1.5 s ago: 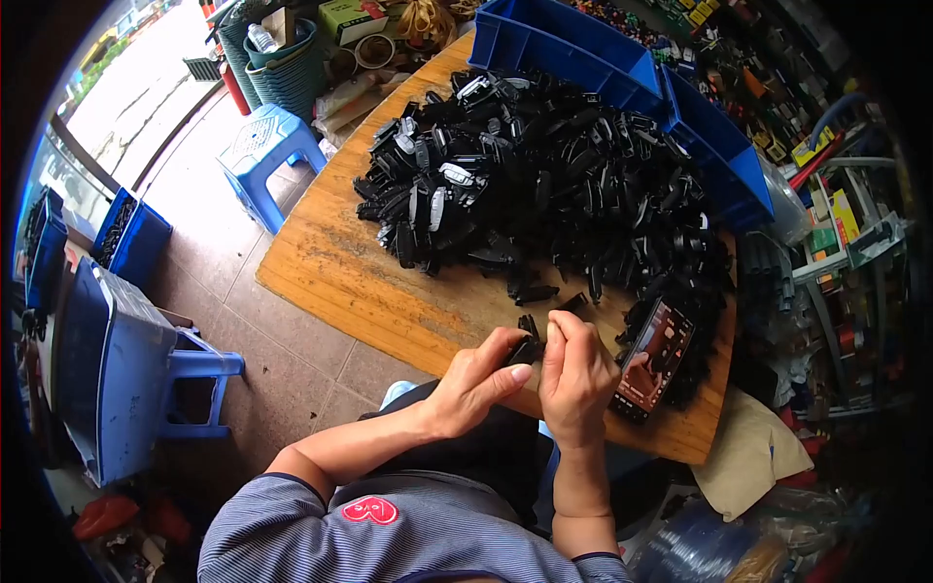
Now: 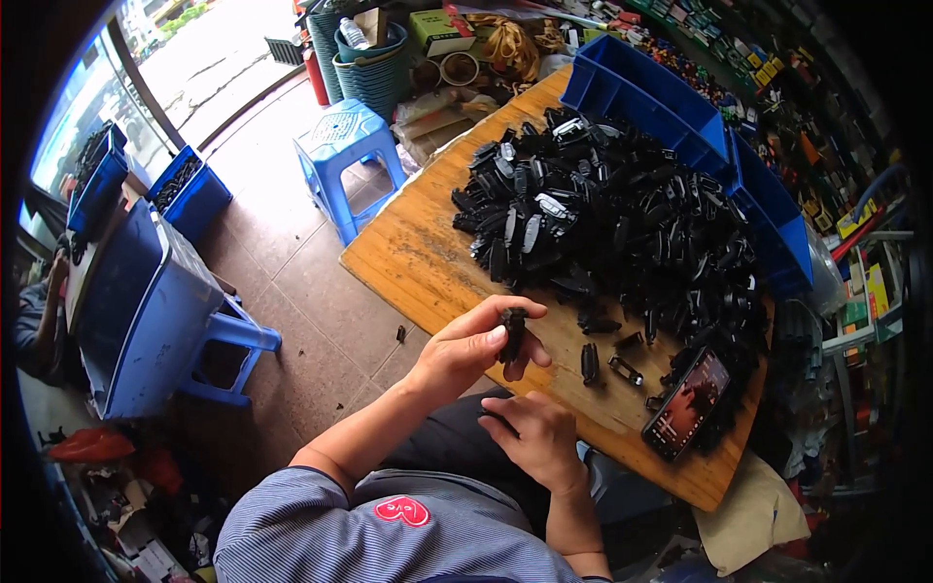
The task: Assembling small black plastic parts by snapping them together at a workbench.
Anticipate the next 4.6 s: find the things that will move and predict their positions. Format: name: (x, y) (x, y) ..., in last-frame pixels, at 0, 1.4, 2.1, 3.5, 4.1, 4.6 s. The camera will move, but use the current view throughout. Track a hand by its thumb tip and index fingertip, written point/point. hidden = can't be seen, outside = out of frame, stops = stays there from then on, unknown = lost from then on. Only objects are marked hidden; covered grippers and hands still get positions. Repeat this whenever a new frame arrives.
black plastic clip: (512, 332) (527, 315) (580, 379) (580, 318) (529, 355) (481, 387)
left hand: (502, 328)/(539, 307) (534, 328)/(535, 328) (582, 400)/(595, 371) (582, 317)/(591, 310) (585, 317)/(587, 314) (483, 384)/(489, 385)
right hand: (489, 422)/(490, 404) (602, 377)/(616, 363) (613, 386)/(618, 374) (648, 327)/(654, 316) (626, 321)/(639, 320) (506, 426)/(519, 403)

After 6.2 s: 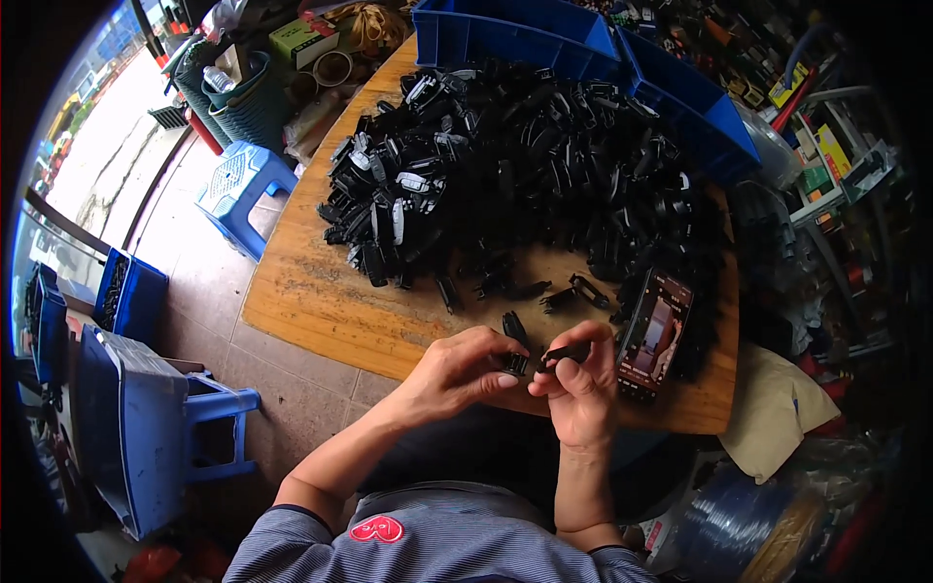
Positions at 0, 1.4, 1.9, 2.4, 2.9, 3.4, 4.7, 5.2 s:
black plastic clip: (510, 363) (454, 314) (433, 313) (447, 332) (461, 350) (463, 360) (450, 309) (455, 351)
black plastic shell: (516, 328) (516, 328) (516, 328) (496, 357) (511, 346) (505, 356) hidden hidden
black plastic clip piece: (558, 299) (551, 309) (552, 328) (535, 322) (535, 322) (535, 322) (527, 304) (518, 330)
black plastic clip piece: (589, 290) (589, 290) (589, 290) (584, 287) (560, 355) (526, 361) hidden hidden
black plastic shell: (448, 293) (448, 293) (448, 293) (448, 293) (448, 293) (448, 293) hidden (486, 319)
left hand: (513, 383)/(514, 355) (435, 289)/(488, 287) (457, 335)/(458, 308) (487, 361)/(512, 329) (496, 364)/(505, 323) (496, 376)/(501, 340) (447, 322)/(454, 286) (460, 359)/(471, 335)
right hand: (562, 359)/(569, 323) (555, 317)/(556, 292) (543, 334)/(556, 312) (566, 316)/(569, 291) (589, 326)/(560, 307) (540, 359)/(532, 343) (513, 313)/(531, 281) (498, 347)/(513, 328)

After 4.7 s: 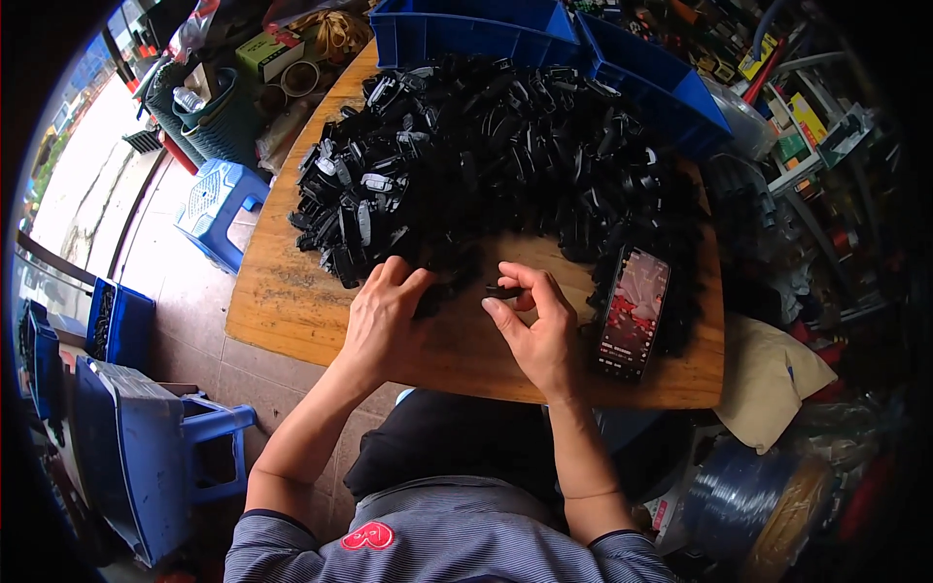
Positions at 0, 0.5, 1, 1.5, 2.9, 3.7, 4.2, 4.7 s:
black plastic clip: (429, 303) (437, 345) (435, 322) (446, 366) (439, 348) (468, 36) hidden hidden
black plastic clip piece: (503, 291) (496, 318) (534, 370) (522, 343) (489, 339) hidden hidden hidden
black plastic shell: hidden (464, 310) (468, 318) hidden (462, 340) hidden hidden hidden
left hand: (427, 317)/(431, 281) (442, 352)/(450, 327) (447, 326)/(452, 298) (439, 366)/(455, 340) (488, 364)/(481, 344) (464, 19)/(466, 22) (476, 269)/(485, 220) (456, 305)/(458, 280)
right hand: (490, 302)/(506, 268) (477, 337)/(491, 317) (503, 371)/(510, 365) (501, 347)/(511, 335) (487, 344)/(489, 328) (521, 290)/(521, 269) (529, 279)/(533, 249) (539, 297)/(534, 267)

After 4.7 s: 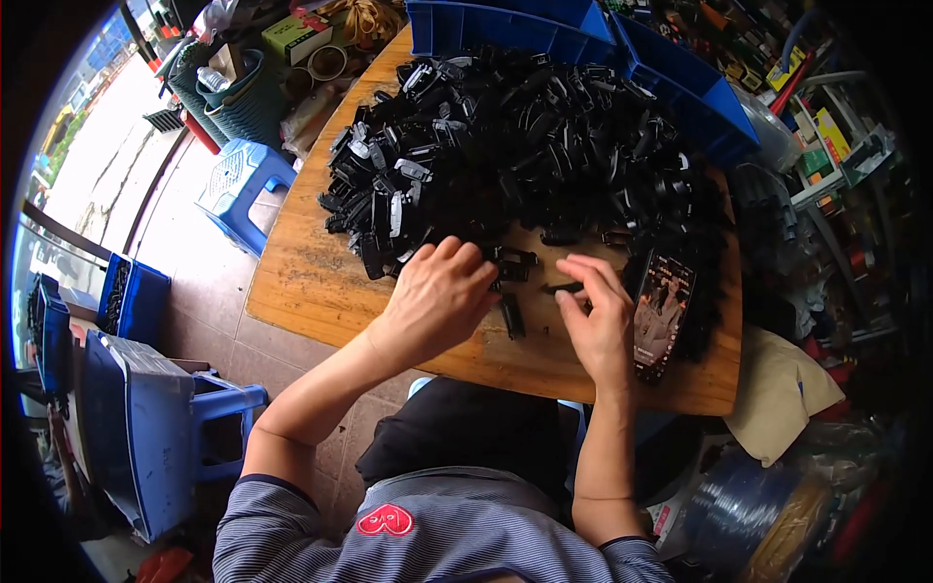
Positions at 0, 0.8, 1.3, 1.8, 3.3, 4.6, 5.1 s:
black plastic shell: (512, 315) (512, 315) (512, 315) (512, 315) (518, 337) (504, 362) (500, 341)
black plastic clip piece: (566, 287) (561, 333) (524, 359) hidden hidden hidden hidden
black plastic clip: hidden (525, 338) (498, 345) (461, 280) (495, 353) (467, 381) (461, 357)
left hand: (484, 296)/(487, 271) (516, 356)/(521, 321) (500, 365)/(499, 332) (467, 305)/(478, 274) (518, 360)/(517, 323) (506, 393)/(508, 350) (506, 374)/(512, 334)
right hand: (565, 293)/(563, 263) (563, 338)/(573, 297) (531, 347)/(519, 335) (561, 258)/(561, 237) (509, 345)/(534, 319) (538, 363)/(526, 349) (552, 325)/(564, 304)

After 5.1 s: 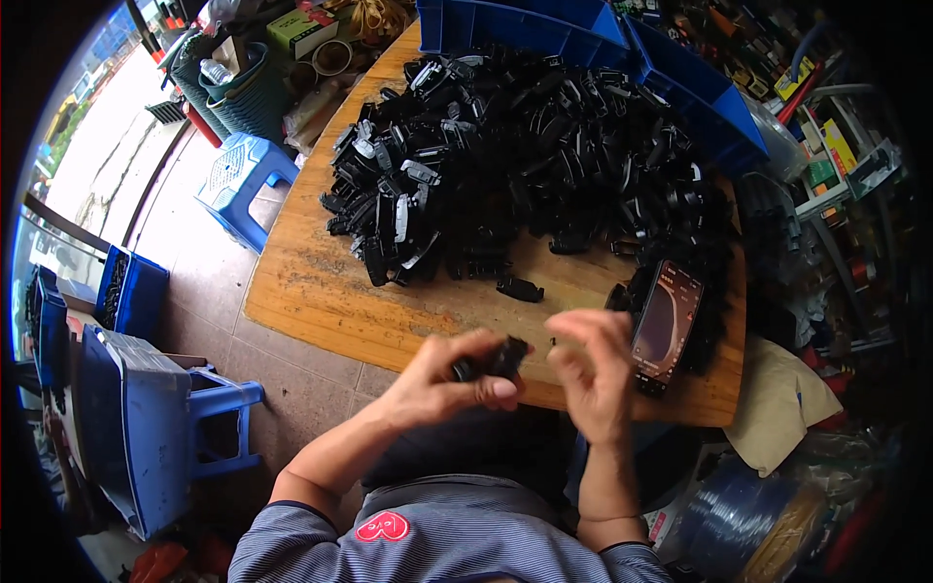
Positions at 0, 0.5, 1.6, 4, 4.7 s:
black plastic clip: (465, 369) hidden (485, 345) hidden hidden
black plastic shell: (519, 289) (536, 293) (522, 337) hidden hidden
black plastic clip piece: (618, 299) (583, 298) (563, 335) hidden hidden
left hand: (512, 388)/(518, 345) (506, 288)/(515, 278) (522, 358)/(526, 321) (509, 291)/(530, 257) (503, 400)/(511, 395)
right hand: (560, 338)/(572, 316) (573, 305)/(589, 283) (581, 332)/(583, 318) (596, 231)/(602, 222) (600, 238)/(592, 218)

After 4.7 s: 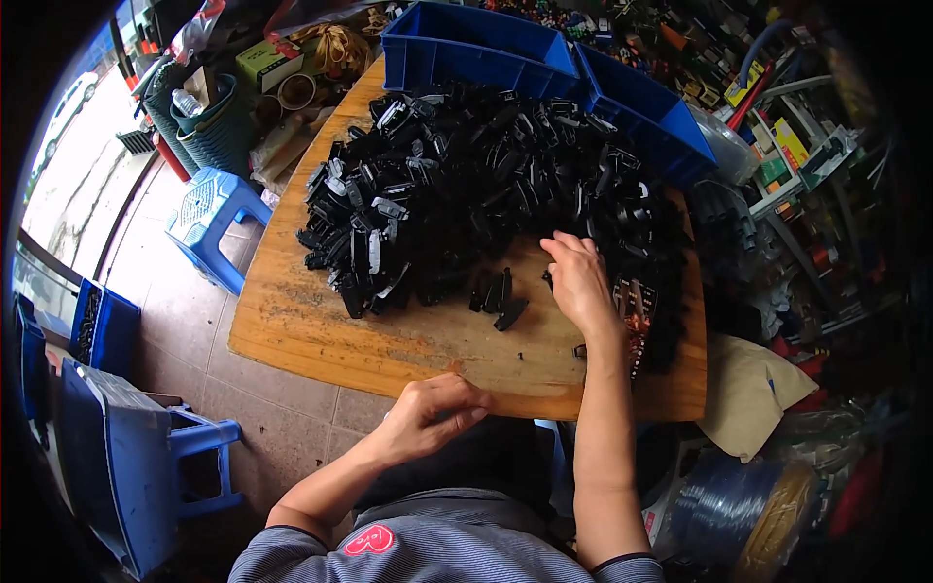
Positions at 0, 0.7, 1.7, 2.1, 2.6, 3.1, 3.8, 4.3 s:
black plastic shell: hidden hidden (425, 465) (440, 486) (405, 500) (411, 491) (393, 489) (401, 478)
left hand: (480, 412)/(487, 407) (481, 430)/(497, 432) (422, 436)/(444, 448) (430, 463)/(452, 466) (392, 482)/(411, 482) (402, 468)/(421, 473) (379, 469)/(399, 469) (392, 457)/(411, 461)
right hand: (557, 259)/(548, 241) (546, 277)/(542, 257) (457, 427)/(442, 419) (485, 382)/(479, 374) (483, 386)/(478, 378) (484, 381)/(480, 374) stops

